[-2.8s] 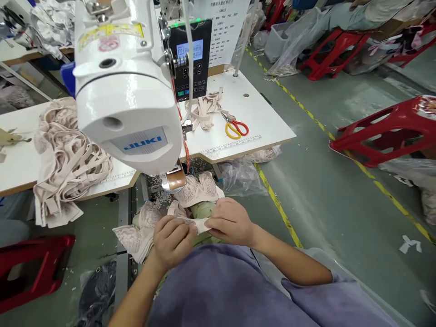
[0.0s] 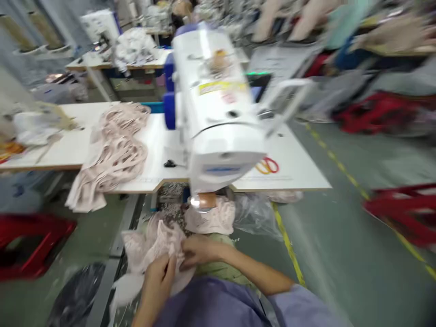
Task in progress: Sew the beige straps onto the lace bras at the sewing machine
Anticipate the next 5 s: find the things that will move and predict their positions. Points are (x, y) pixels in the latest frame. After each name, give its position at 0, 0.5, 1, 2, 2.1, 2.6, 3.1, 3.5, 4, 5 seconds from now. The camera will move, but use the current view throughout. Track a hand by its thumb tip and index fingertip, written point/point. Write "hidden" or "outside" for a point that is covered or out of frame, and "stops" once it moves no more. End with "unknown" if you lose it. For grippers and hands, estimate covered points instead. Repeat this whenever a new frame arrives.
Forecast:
beige lace bra: (162, 250) (243, 250) (241, 254) (236, 267) (232, 264) (223, 218) (208, 219) (211, 239) (218, 248) (219, 248)
beige strap: hidden hidden (268, 135) (227, 214) (228, 227) (218, 192) (209, 204) (245, 146) (262, 151) (262, 151)
left hand: (169, 249)/(167, 265) (231, 228)/(230, 233) unknown
right hand: (182, 270)/(188, 255) (252, 197)/(255, 198) (282, 126)/(276, 126) (272, 207)/(237, 219) (243, 221)/(224, 232) (227, 182)/(225, 181) (217, 176)/(217, 172) (236, 145)/(237, 138) (223, 224)/(216, 217) (219, 231)/(219, 237)

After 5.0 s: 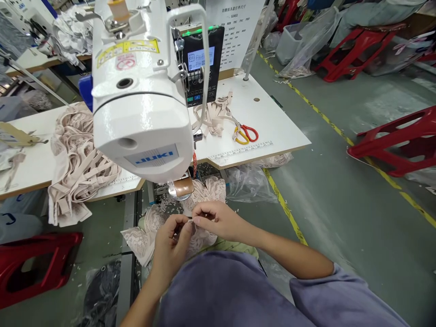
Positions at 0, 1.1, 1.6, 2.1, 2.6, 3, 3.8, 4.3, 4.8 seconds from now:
beige lace bra: (198, 236) (195, 237) (188, 225) (191, 226) (186, 227) (190, 235) (195, 238) stops
left hand: (189, 222)/(191, 227) (185, 219)/(187, 226) (164, 215)/(168, 213) (170, 209)/(168, 206) (165, 215)/(166, 206) (184, 222)/(185, 225) (185, 225)/(188, 228) stops
right hand: (195, 219)/(197, 225) (189, 226)/(190, 220) (191, 219)/(192, 219) (180, 219)/(181, 209) (171, 214)/(177, 217) (187, 223)/(189, 222) (188, 219)/(192, 223) (188, 223)/(187, 222) (189, 226)/(190, 223)

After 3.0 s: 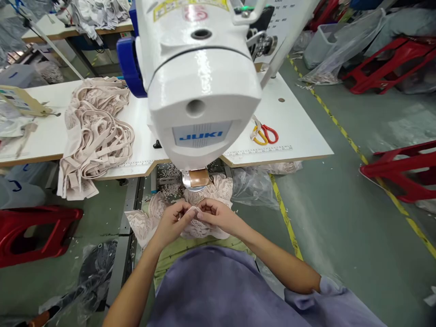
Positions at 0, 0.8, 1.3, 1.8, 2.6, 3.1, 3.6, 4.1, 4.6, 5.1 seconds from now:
beige lace bra: (199, 225) (205, 229) (204, 229) (204, 230) (202, 227) (201, 229) (202, 225) (205, 231) stops
left hand: (194, 212)/(194, 216) (195, 215)/(197, 218) (195, 216)/(196, 219) (197, 216)/(197, 220) (196, 211)/(195, 217) (195, 216)/(196, 219) (192, 217)/(196, 210) (201, 224)/(204, 223) stops
right hand: (197, 213)/(198, 213) (200, 209)/(202, 214) (200, 214)/(197, 213) (201, 216)/(200, 214) (200, 221)/(201, 214) (199, 223)/(201, 217) (201, 217)/(201, 212) (206, 221)/(204, 221) (207, 224)/(207, 222) (207, 225)/(208, 221)

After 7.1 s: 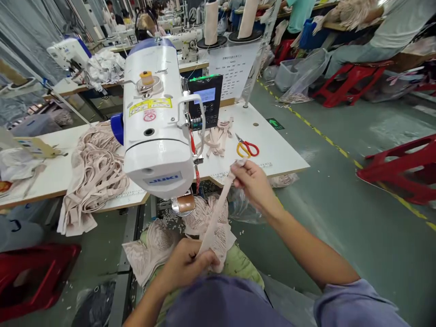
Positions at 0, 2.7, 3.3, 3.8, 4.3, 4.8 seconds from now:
beige lace bra: (215, 247) (187, 236) (188, 235) (186, 235) (191, 227) (189, 225)
beige strap: (220, 204) hidden hidden hidden hidden (185, 197)
left hand: (215, 251)/(222, 270) (185, 209)/(192, 206) (184, 208)/(190, 205) (185, 208)/(190, 203) (184, 210)/(189, 206) (183, 216)/(187, 212)

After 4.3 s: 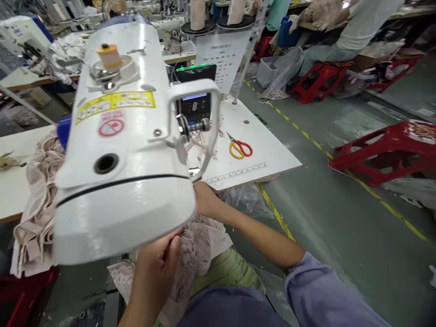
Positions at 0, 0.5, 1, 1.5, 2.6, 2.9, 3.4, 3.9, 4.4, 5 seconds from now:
beige lace bra: (189, 259) (186, 255) (190, 250) (186, 252) (192, 243) (194, 242) (199, 236) (183, 241) (186, 256) (187, 257)
left hand: (179, 238)/(184, 228) (178, 245)/(181, 235) (186, 243)/(188, 232) (172, 240)/(174, 224) (191, 243)/(187, 222) (190, 242)/(188, 221) (191, 243)/(188, 221) (159, 231)/(162, 227) (166, 230)/(162, 234) (169, 233)/(164, 238)

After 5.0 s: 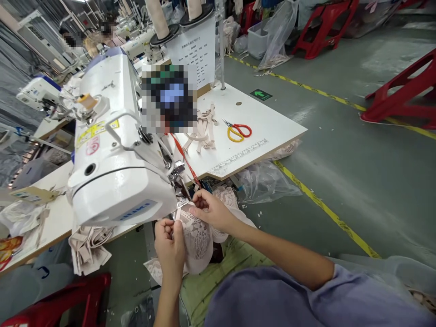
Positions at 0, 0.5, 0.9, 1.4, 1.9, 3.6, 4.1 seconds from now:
beige lace bra: (196, 239) (218, 275) (206, 276) (200, 281) (207, 278) hidden hidden
beige strap: (181, 207) (206, 231) (189, 244) (181, 245) (184, 242) hidden hidden
red and yellow scissors: (236, 131) (236, 131) (235, 133) (237, 145) (233, 261) (224, 144) (224, 144)
left hand: (178, 222)/(175, 228) (210, 247)/(214, 251) (193, 252)/(200, 255) (185, 253)/(195, 253) (189, 250)/(198, 253) unknown
right hand: (190, 210)/(194, 204) (213, 245)/(217, 242) (237, 148)/(235, 144) (237, 148)/(239, 142) (239, 275)/(224, 256) unknown

